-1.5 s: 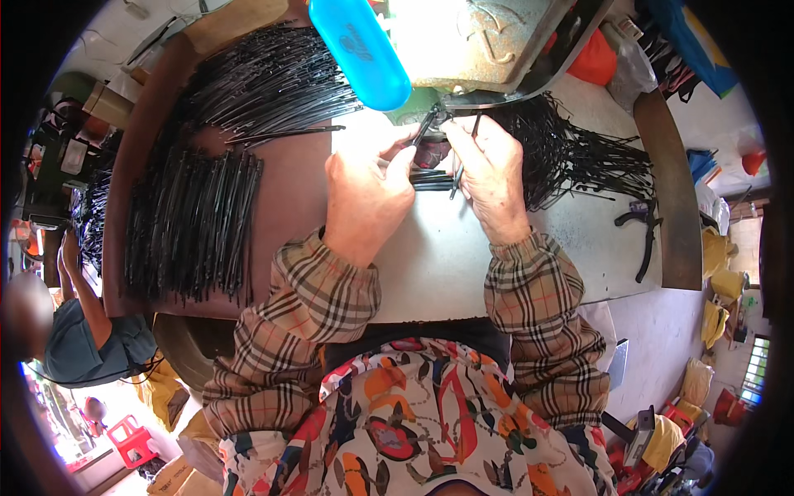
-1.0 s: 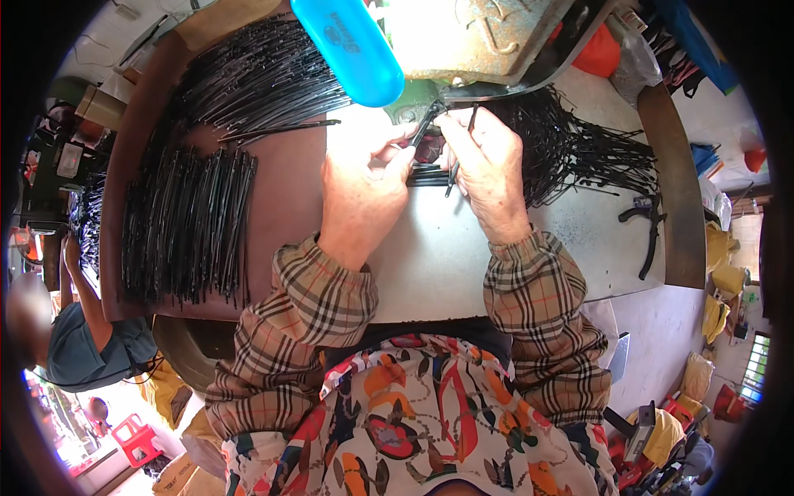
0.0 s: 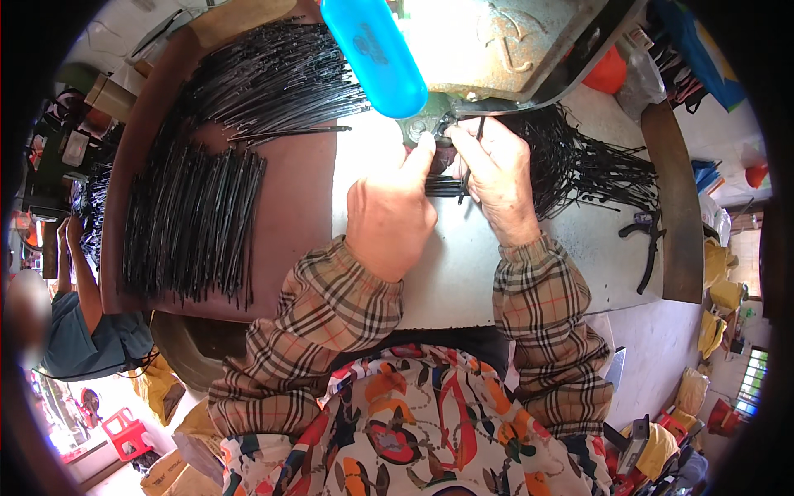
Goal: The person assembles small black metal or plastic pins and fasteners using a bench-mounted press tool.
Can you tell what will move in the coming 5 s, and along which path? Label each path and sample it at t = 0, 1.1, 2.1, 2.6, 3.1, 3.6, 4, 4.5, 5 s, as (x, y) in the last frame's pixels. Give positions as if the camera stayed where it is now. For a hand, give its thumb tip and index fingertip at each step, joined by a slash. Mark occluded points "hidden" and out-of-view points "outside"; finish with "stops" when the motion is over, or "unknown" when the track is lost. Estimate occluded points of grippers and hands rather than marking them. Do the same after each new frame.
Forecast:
long black folding rib: (437, 134) (439, 133) (433, 154) (426, 153) (429, 150) (437, 125) (434, 124) (428, 119) (407, 162)
short black strut: (471, 159) (480, 154) (480, 152) (480, 146) (486, 145) (494, 130) (501, 128) (497, 125) hidden
left hand: (414, 185)/(429, 139) (420, 176)/(431, 142) (415, 171)/(419, 173) (407, 161)/(404, 171) (412, 155)/(411, 160) (424, 127)/(427, 123) (437, 114)/(431, 126) (424, 112)/(416, 121) (416, 146)/(411, 138)
right hand: (455, 134)/(454, 141) (462, 144)/(455, 153) (474, 148)/(470, 150) (477, 139)/(479, 138) (485, 136)/(486, 135) (492, 123)/(492, 119) (501, 119)/(495, 115) (495, 118)/(489, 116) (501, 148)/(498, 145)

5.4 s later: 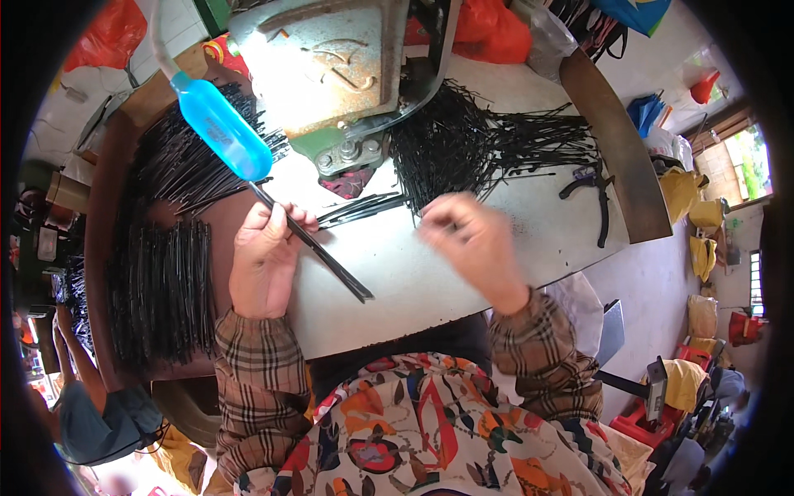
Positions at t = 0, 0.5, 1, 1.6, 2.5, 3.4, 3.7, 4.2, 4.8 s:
long black folding rib: (310, 242) (330, 234) (342, 240) (349, 234) (341, 244) (341, 227) stops
thin black wire rod: hidden hidden (389, 247) (386, 240) (386, 243) (363, 232) (369, 233) (373, 235) (381, 233)
left hand: (279, 210)/(291, 200) (339, 190)/(341, 172) (348, 193)/(345, 165) (355, 177)/(353, 150) (341, 206)/(351, 205) (346, 224)/(352, 219) (346, 218)/(356, 219) (347, 220)/(356, 220) (344, 219)/(353, 226)
right hand: (421, 232)/(426, 223) (449, 169)/(457, 163) (358, 167)/(358, 170) (362, 158)/(359, 168) (361, 148)/(359, 159) (357, 153)/(352, 152) (358, 144)/(357, 157) (357, 145)/(355, 157) (360, 151)/(359, 164)

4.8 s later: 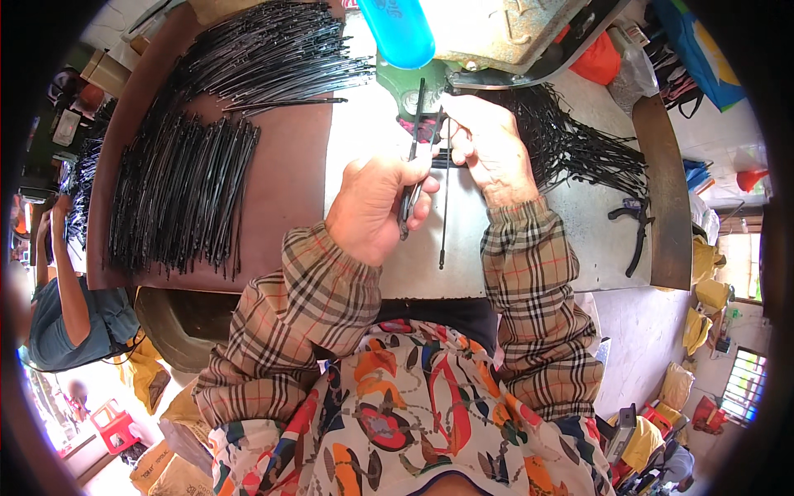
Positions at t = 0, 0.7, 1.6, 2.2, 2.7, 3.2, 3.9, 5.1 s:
long black folding rib: (412, 167) (409, 172) (253, 200) stops
thin black wire rod: (447, 188) (430, 189) hidden hidden hidden hidden hidden hidden
small bunch of short black struts: (442, 157) (442, 157) (442, 157) (442, 157) (413, 171) (427, 180) stops
left hand: (420, 161)/(426, 172) (419, 175)/(422, 182) (273, 197)/(264, 185) (296, 191)/(290, 174) (390, 168)/(391, 148) (360, 150)/(365, 130) (384, 158)/(382, 151) (429, 200)/(435, 187)
right hand: (453, 103)/(447, 115) (455, 110)/(442, 118) (655, 427)/(620, 460) outside (423, 169)/(421, 147) (444, 154)/(443, 143) (544, 120)/(533, 112) (517, 153)/(525, 158)

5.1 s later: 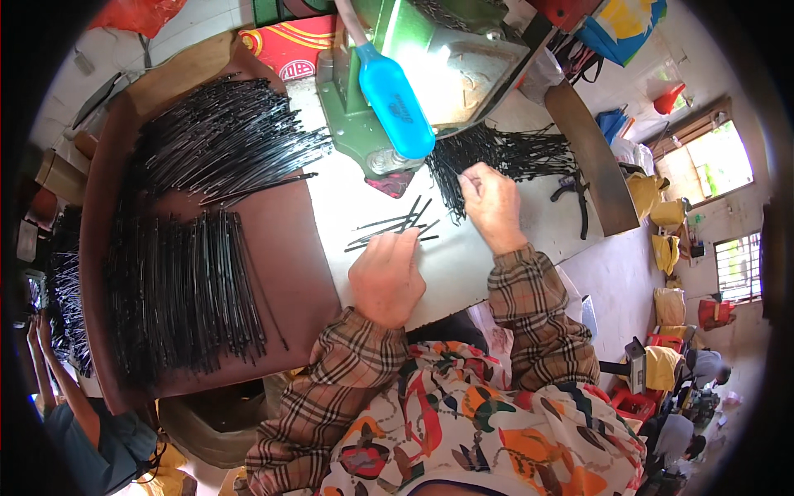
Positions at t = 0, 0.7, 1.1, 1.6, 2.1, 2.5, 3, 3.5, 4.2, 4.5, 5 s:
short black strut: hidden (438, 194) (407, 184) (398, 182) (380, 183) (380, 184) (386, 160) (385, 158) (389, 166) stops
left hand: (409, 243)/(413, 231) (421, 207)/(424, 198) (390, 200)/(395, 187) (379, 204)/(382, 191) (373, 207)/(377, 192) (371, 208)/(373, 187) (370, 176)/(378, 157) (368, 175)/(382, 155) (365, 172)/(388, 146) stops
right hand: (461, 178)/(468, 180) (493, 217)/(495, 216) (451, 220)/(457, 216) (407, 209)/(396, 212) (408, 185)/(397, 177) (407, 181)/(394, 176) (412, 162)/(402, 162) (408, 162)/(399, 163) (411, 159)/(401, 162) (412, 158)/(402, 161) (414, 167)/(408, 171)

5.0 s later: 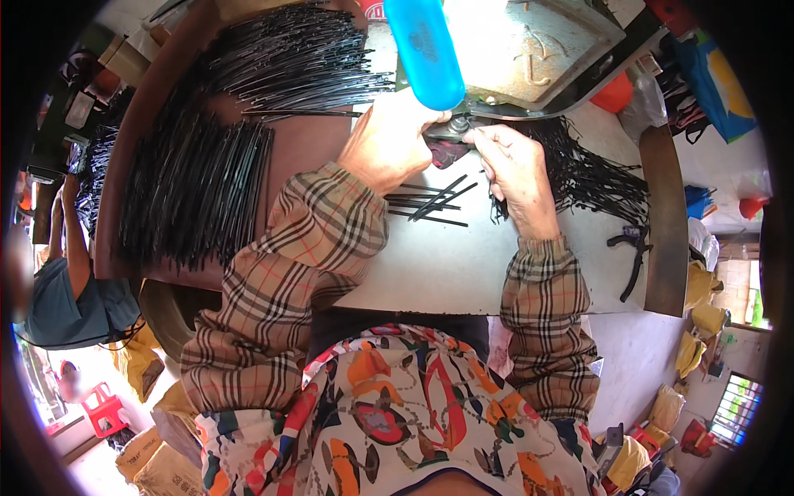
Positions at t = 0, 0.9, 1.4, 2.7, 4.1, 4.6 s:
long black folding rib: (305, 114) (305, 114) (305, 114) (451, 155) (450, 138) (453, 125)
short black strut: (444, 134) (451, 139) (458, 162) (472, 189) (472, 167) (473, 157)
left hand: (424, 129)/(447, 112) (432, 144)/(431, 154) (436, 169)/(439, 182) (449, 166)/(451, 156) (445, 155)/(445, 137) (447, 139)/(455, 121)
right hand: (475, 143)/(468, 146) (471, 166)/(475, 143) (478, 166)/(467, 156) (469, 163)/(459, 161) (465, 146)/(460, 150) (468, 131)/(463, 139)

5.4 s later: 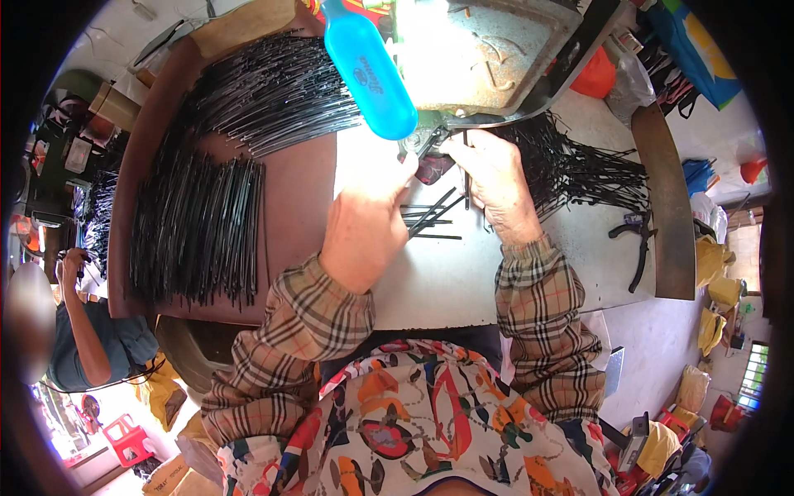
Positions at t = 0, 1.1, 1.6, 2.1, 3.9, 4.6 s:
long black folding rib: (426, 148) (411, 176) (430, 149) (430, 150) (422, 134) (428, 227)
short black strut: (466, 170) (454, 173) (475, 149) (480, 149) (483, 135) hidden
left hand: (395, 195)/(414, 163) (383, 195)/(386, 195) (419, 150)/(419, 151) (419, 147)/(417, 153) (396, 131)/(403, 134) (379, 200)/(388, 181)
right hand: (453, 149)/(449, 159) (463, 150)/(452, 155) (478, 142)/(468, 141) (480, 142)/(475, 142) (478, 126)/(471, 128) (497, 262)/(501, 253)

